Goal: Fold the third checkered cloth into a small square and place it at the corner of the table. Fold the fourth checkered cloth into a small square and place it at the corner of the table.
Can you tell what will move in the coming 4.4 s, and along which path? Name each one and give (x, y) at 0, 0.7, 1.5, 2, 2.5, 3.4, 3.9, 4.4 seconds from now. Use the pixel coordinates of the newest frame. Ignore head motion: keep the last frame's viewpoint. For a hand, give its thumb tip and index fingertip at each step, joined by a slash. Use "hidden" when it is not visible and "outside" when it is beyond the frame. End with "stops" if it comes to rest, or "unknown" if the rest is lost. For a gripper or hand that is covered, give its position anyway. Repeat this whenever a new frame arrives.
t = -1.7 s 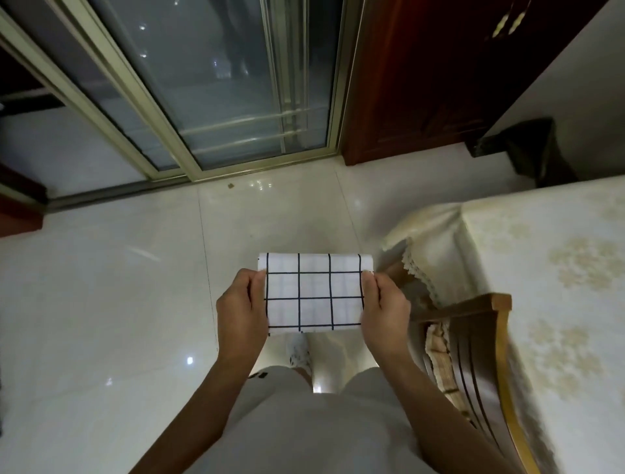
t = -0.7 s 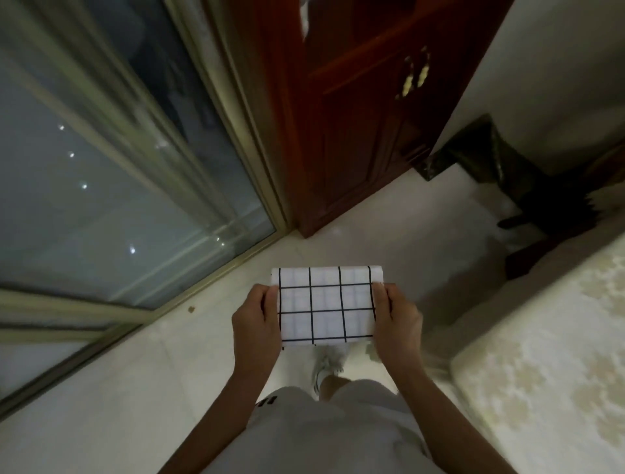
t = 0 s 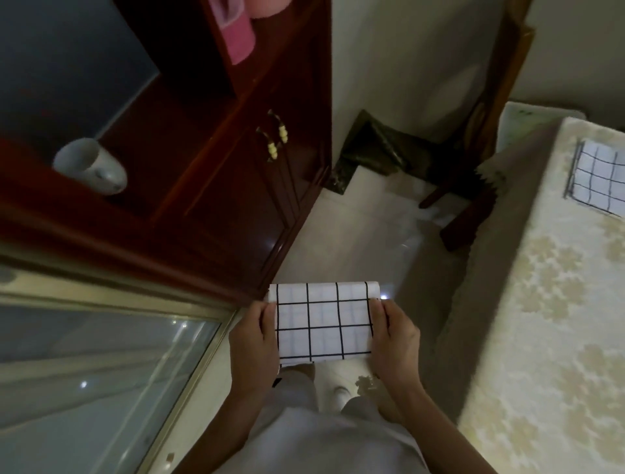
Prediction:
white checkered cloth: (324, 323) (353, 178) (507, 95) (597, 119) (622, 155) (616, 172) outside outside
left hand: (271, 307)/(278, 318) (316, 148)/(314, 166) (480, 67)/(474, 78) (598, 77)/(578, 92) (624, 127)/(624, 126) outside outside outside
right hand: (378, 304)/(376, 329) (401, 187)/(392, 204) (554, 106)/(539, 116) outside/(615, 155) outside/(618, 190) (624, 210)/(606, 211) outside outside

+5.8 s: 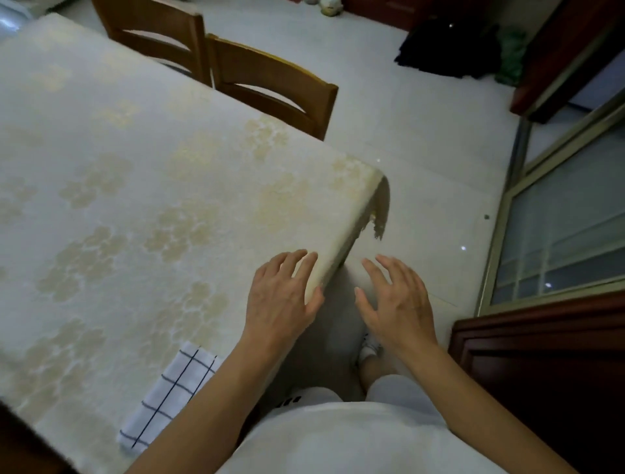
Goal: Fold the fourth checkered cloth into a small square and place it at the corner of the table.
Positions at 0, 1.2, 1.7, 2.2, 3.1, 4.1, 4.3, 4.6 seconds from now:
left hand: (318, 285)/(308, 255) (466, 122)/(451, 113) (431, 62)/(415, 61) (387, 43)/(372, 38) outside outside outside outside
right hand: (360, 289)/(368, 266) (496, 134)/(491, 132) (454, 74)/(452, 71) (407, 43)/(401, 42) outside outside outside outside

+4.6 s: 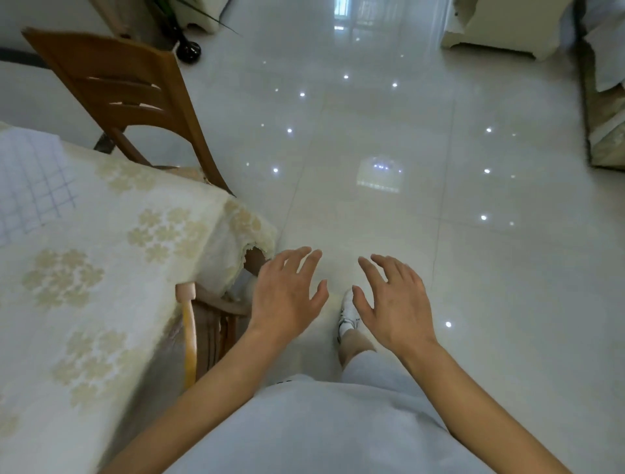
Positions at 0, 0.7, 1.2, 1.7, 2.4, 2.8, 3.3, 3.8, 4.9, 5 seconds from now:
left hand: (322, 281)/(312, 255) (329, 119)/(313, 105) (266, 31)/(254, 35) outside outside outside outside outside outside outside
right hand: (361, 287)/(368, 265) (355, 130)/(354, 113) (289, 36)/(288, 27) (239, 2)/outside outside outside outside outside outside outside

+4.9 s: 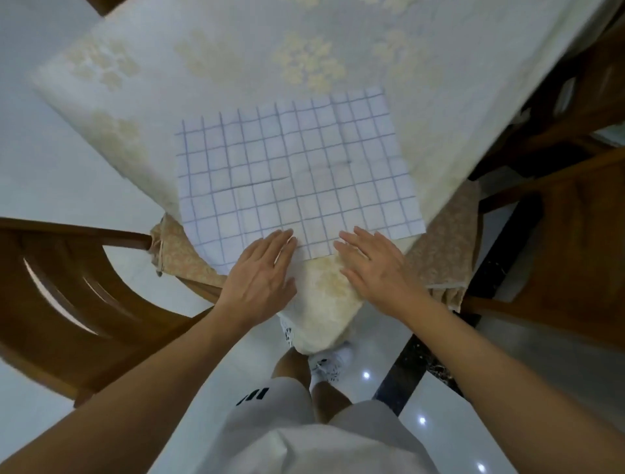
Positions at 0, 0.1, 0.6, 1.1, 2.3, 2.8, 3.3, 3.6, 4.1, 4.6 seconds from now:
white checkered cloth: (296, 176) (296, 176) (295, 178) (295, 178) (311, 207) (307, 193) (304, 189) (301, 185) (304, 178) (312, 176)
left hand: (290, 279)/(287, 241) (293, 278)/(291, 242) (283, 269)/(292, 242) (276, 267)/(289, 241) (246, 328)/(260, 282) (220, 201)/(222, 187) (222, 149)/(226, 142) (214, 139)/(213, 128) (225, 223)/(217, 181) (204, 209)/(202, 167)
right hand: (347, 267)/(342, 245) (334, 263)/(329, 234) (313, 258)/(308, 232) (308, 255)/(305, 227) (399, 267)/(379, 253) (402, 175)/(374, 151) (345, 121)/(341, 125) (342, 121)/(344, 105) (301, 218)/(298, 171) (291, 214)/(294, 175)

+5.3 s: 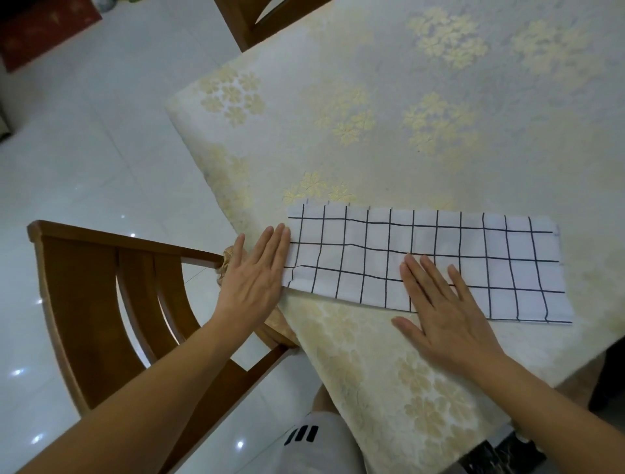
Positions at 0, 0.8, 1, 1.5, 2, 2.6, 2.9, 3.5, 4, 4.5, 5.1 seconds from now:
white checkered cloth: (420, 261) (418, 254) (420, 254) (407, 263) (408, 261) (406, 263) (412, 267) (406, 266) stops
left hand: (275, 268)/(280, 229) (286, 265)/(290, 232) (297, 268)/(297, 229) (289, 280)/(301, 245) (283, 282)/(294, 247) (258, 264)/(281, 241) (257, 265)/(277, 239) (345, 252)/(337, 209) (361, 240)/(354, 199) (378, 245)/(373, 207) (341, 240)/(323, 206)
right hand: (397, 316)/(410, 267) (341, 276)/(340, 236) (342, 276)/(343, 234) (311, 299)/(314, 254) (303, 291)/(311, 251) (322, 284)/(317, 251) (326, 286)/(322, 252) (365, 247)/(389, 217) (413, 251)/(444, 218) (475, 273)/(518, 246) (472, 278)/(500, 238)

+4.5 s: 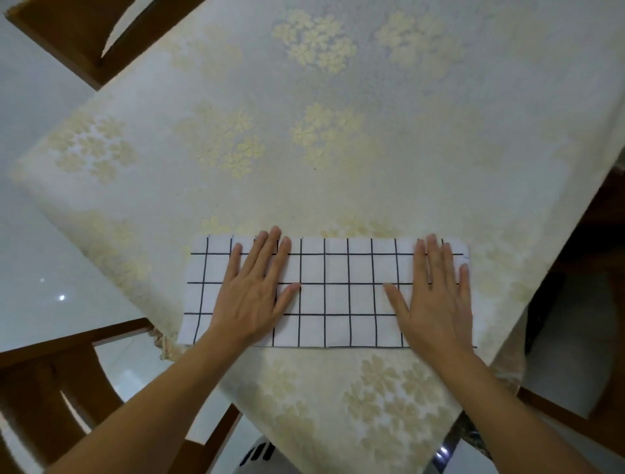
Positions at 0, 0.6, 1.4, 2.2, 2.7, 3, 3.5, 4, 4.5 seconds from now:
white checkered cloth: (332, 291) (332, 291) (323, 288) (309, 290) (330, 304) (349, 286) (374, 281) (379, 287) (395, 290)
left hand: (293, 283)/(280, 241) (252, 292)/(225, 256) (195, 322)/(181, 316) (172, 304)/(166, 299) (213, 316)/(206, 298) (316, 327)/(322, 299) (425, 326)/(433, 297) (455, 350)/(445, 323) (398, 277)/(388, 236)
right hand: (392, 284)/(424, 245) (389, 292)/(406, 244) (194, 281)/(175, 278) (174, 282)/(167, 281) (233, 271)/(220, 284) (333, 268)/(320, 273) (443, 275)/(421, 274) (452, 299)/(431, 293) (423, 280)/(415, 248)

